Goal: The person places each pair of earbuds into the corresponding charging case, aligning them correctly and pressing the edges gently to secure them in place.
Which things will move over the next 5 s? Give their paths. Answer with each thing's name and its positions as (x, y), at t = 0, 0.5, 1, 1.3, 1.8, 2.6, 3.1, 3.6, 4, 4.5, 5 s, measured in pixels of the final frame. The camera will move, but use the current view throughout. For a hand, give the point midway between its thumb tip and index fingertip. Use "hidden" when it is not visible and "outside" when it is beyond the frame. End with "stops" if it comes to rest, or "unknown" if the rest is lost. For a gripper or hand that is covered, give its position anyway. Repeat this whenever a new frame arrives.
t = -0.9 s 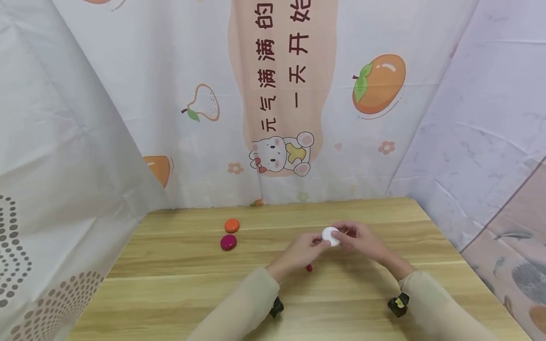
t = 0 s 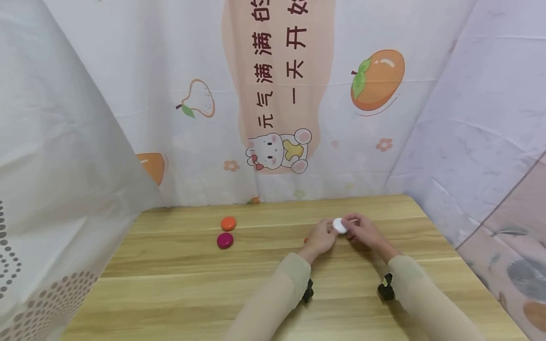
left hand: (336, 228) (337, 230) (336, 233) (336, 233) (336, 231) (292, 221) (239, 223) (219, 236) (219, 238) (224, 238) (228, 240)
right hand: (342, 223) (343, 226) (342, 227) (343, 227) (344, 227) (322, 217) (286, 220) (247, 231) (232, 238) (234, 239) (233, 243)

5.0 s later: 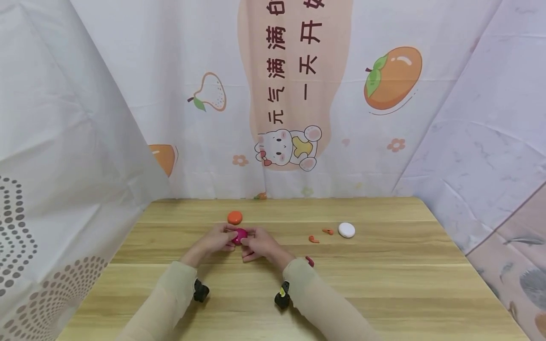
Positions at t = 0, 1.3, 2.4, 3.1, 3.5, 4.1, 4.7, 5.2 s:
magenta round charging case: (240, 236) (272, 226) (290, 243) stops
left hand: (234, 235) (271, 233) (294, 253) stops
right hand: (239, 238) (275, 227) (290, 243) (288, 244) (290, 244) (292, 239) (292, 238) (295, 235)

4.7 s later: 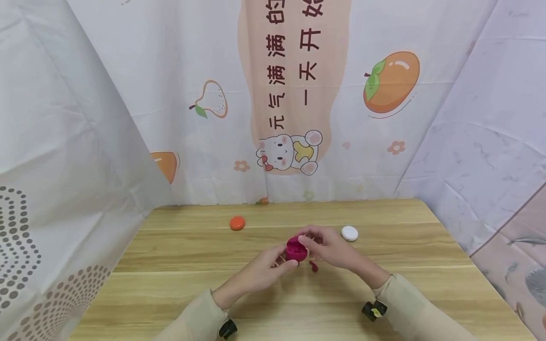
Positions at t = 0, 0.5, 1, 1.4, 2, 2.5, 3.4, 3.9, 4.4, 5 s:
right hand: (295, 242) (298, 239) (302, 243) (308, 269) (311, 273) stops

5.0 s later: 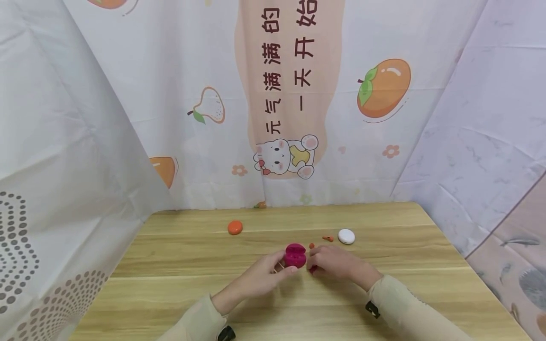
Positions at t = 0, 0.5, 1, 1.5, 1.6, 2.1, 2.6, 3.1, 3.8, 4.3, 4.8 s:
magenta earbud: (313, 269) (312, 266) (310, 255) (310, 250) (310, 248) (305, 244) (295, 248) (292, 250) (291, 251) (291, 252) hidden
right hand: (311, 276) (306, 274) (304, 263) (307, 257) (307, 256) (301, 250) (294, 252) (291, 253) stops

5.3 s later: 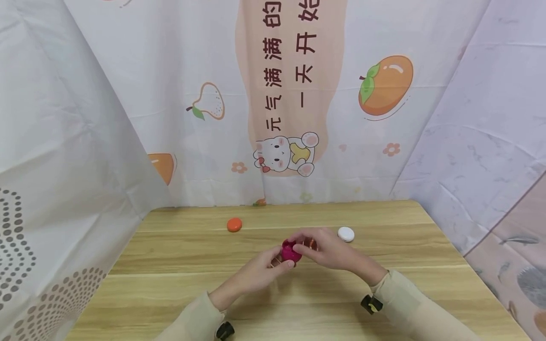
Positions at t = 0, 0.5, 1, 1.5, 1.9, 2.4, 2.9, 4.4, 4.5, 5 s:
magenta round charging case: (291, 252) (281, 254) stops
left hand: (293, 263) (283, 265) (279, 268) stops
right hand: (290, 248) (292, 252) (292, 269) stops

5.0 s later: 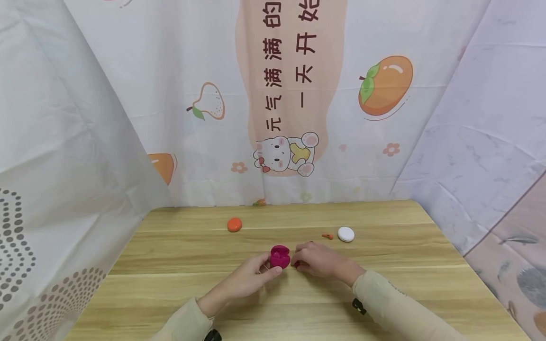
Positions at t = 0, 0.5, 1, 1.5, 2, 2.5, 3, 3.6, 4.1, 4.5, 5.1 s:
magenta earbud: (297, 264) (297, 264) (295, 258) (297, 250) (291, 243) (289, 245) stops
left hand: (280, 271) (281, 271) (282, 271) (282, 271) (284, 265) (285, 262) stops
right hand: (293, 271) (293, 272) (290, 268) (292, 256) (287, 242) (286, 244) (287, 248) stops

